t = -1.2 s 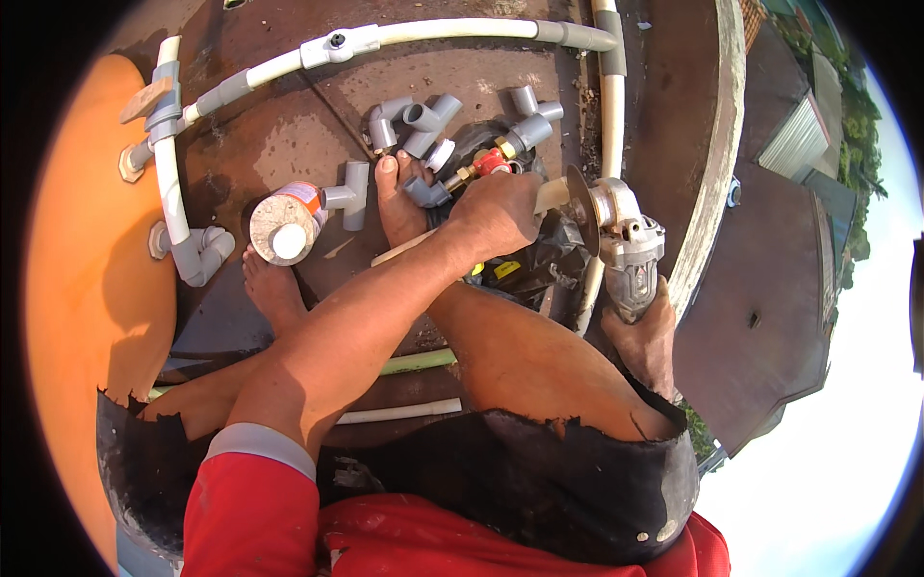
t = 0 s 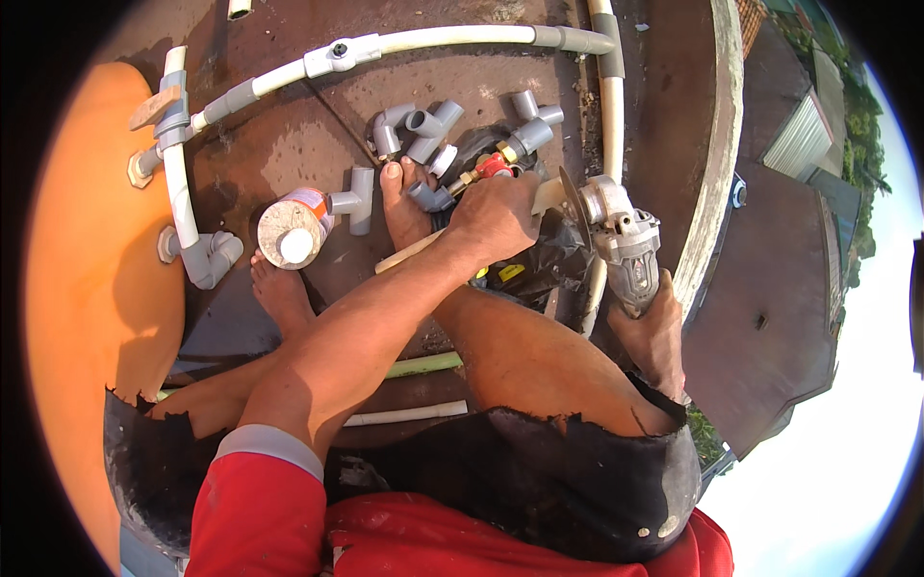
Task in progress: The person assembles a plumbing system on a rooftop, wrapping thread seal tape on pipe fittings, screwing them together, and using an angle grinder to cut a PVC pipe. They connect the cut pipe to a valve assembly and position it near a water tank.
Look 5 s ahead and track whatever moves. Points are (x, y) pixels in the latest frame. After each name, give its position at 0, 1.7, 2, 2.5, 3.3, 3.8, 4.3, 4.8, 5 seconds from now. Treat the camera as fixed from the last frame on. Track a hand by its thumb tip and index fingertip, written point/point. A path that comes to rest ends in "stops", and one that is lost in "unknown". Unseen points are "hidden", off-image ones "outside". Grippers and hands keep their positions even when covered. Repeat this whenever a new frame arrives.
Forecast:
cordless angle grinder: (624, 248) (631, 261) (629, 251) (625, 243) (589, 263) (586, 267) (556, 232) stops
short cream PVC pipe: (466, 231) (466, 237) (465, 231) (464, 230) (417, 235) (315, 236) (304, 214) (364, 206) (388, 186)
left hand: (535, 211)/(523, 197) (536, 218)/(524, 207) (534, 213)/(522, 200) (521, 207)/(520, 197) (509, 126)/(493, 112) outside/(329, 51) (297, 9)/(310, 55) (340, 32)/(329, 61) (335, 41)/(311, 78)
right hand: (622, 302)/(643, 277) (620, 306)/(643, 282) (619, 299)/(642, 276) (618, 295)/(641, 274) (574, 303)/(571, 281) (579, 289)/(577, 275) (551, 253)/(550, 248) (560, 248)/(559, 242) (552, 253)/(570, 244)

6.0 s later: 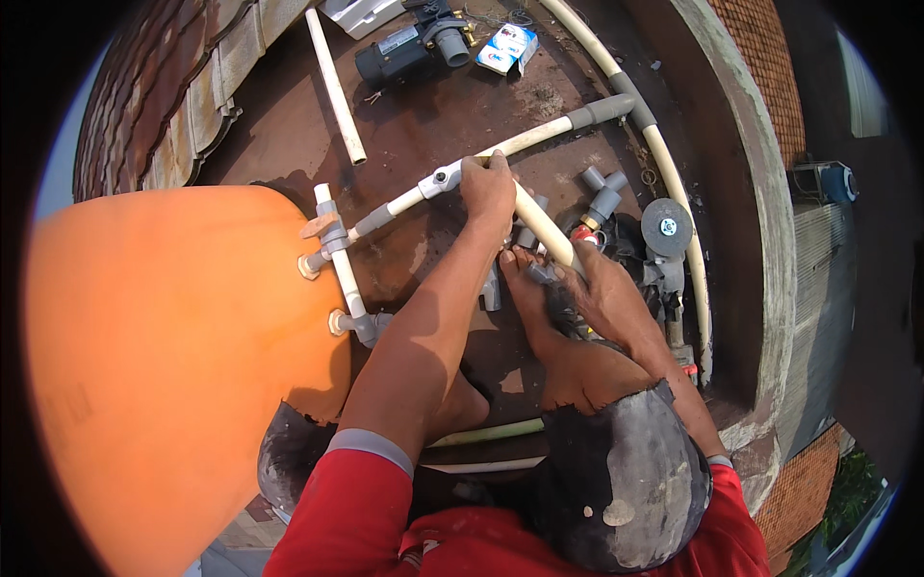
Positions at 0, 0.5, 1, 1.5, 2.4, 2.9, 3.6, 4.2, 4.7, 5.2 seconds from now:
short cream PVC pipe: (537, 221) (497, 117) (491, 115) (492, 117) (499, 126) (489, 121) (489, 121) (484, 118) (490, 123) (527, 170)
left hand: (509, 141)/(503, 155) (469, 69)/(478, 66) (467, 61)/(476, 64) (454, 44)/(465, 55) (462, 58)/(484, 67) (434, 123)/(448, 130) (481, 167)/(480, 171) (444, 51)/(465, 60) (446, 48)/(464, 57) (539, 91)/(524, 118)
right hand: (562, 261)/(576, 247) (498, 134)/(514, 142) (483, 117)/(488, 136) (483, 134)/(499, 147) (552, 145)/(526, 168) (596, 236)/(603, 233) (552, 174)/(563, 183) (467, 146)/(482, 154) (478, 165)/(497, 167) (512, 243)/(517, 244)

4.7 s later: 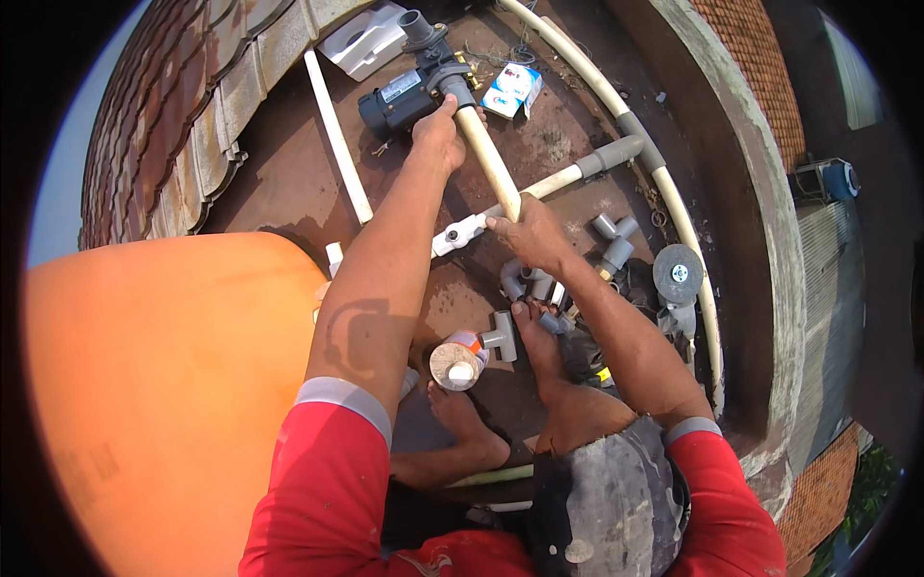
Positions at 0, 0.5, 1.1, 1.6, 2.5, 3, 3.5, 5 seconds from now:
short cream PVC pipe: (497, 173) (538, 241) (511, 265) (411, 377) (515, 370) (555, 355) (704, 309) (666, 304)
red valve assembly with gray fittings: (605, 271) (605, 271) (605, 271) (605, 271) (605, 271) (605, 271) (600, 284) (528, 299)
left hand: (446, 92)/(465, 100) (547, 150)/(532, 179) (554, 227)/(544, 238) (458, 356)/(441, 347) (549, 349)/(532, 343) (558, 376)/(542, 359) (623, 270)/(598, 248) (547, 298)/(553, 282)
right hand: (487, 218)/(505, 217) (525, 306)/(530, 304) (543, 323)/(551, 286) (562, 290)/(562, 280) (544, 318)/(532, 317) (588, 282)/(565, 279) (714, 236)/(706, 226) (600, 317)/(606, 292)

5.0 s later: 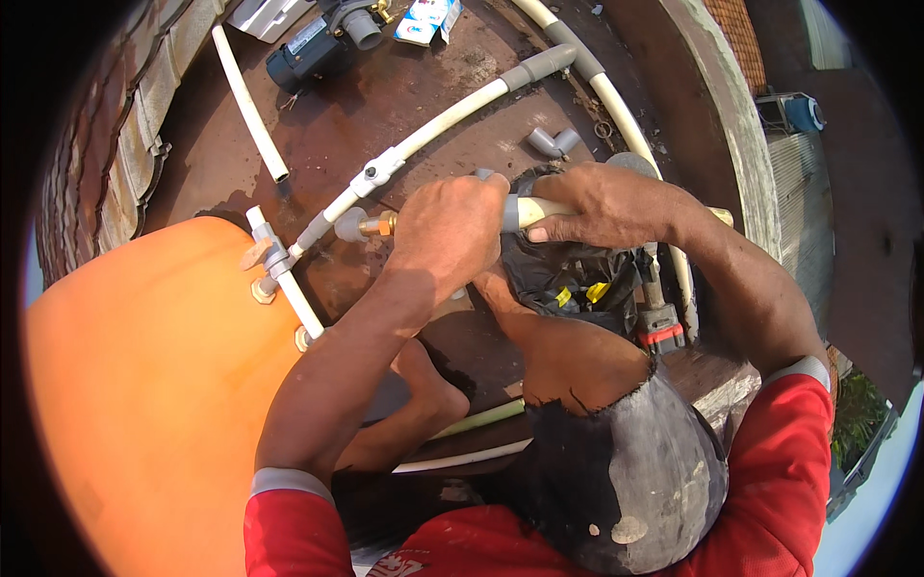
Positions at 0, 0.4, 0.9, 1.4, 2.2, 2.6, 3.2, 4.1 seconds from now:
short cream PVC pipe: (614, 213) (580, 181) (465, 193) (308, 344) (259, 535) (296, 532) (299, 467) (310, 452)
red valve assembly with gray fittings: (430, 222) (394, 281) (335, 317) (277, 463) outside outside (314, 538) (323, 546)
white glue can cap with applicator: (404, 324) (404, 324) (404, 324) (404, 324) (404, 324) (434, 317) (437, 305) (467, 251)
left hand: (478, 225)/(483, 207) (461, 269)/(455, 244) (387, 205)/(383, 208) (325, 341)/(322, 332) (252, 553)/(235, 496) (277, 545)/(267, 506) (268, 464)/(276, 442) (287, 454)/(290, 423)
right hand: (539, 239)/(545, 210) (544, 191)/(538, 180) (418, 109)/(429, 117) (408, 327)/(376, 280) (442, 239)/(448, 188) (427, 311)/(438, 283) (436, 300)/(432, 280) (467, 243)/(463, 231)

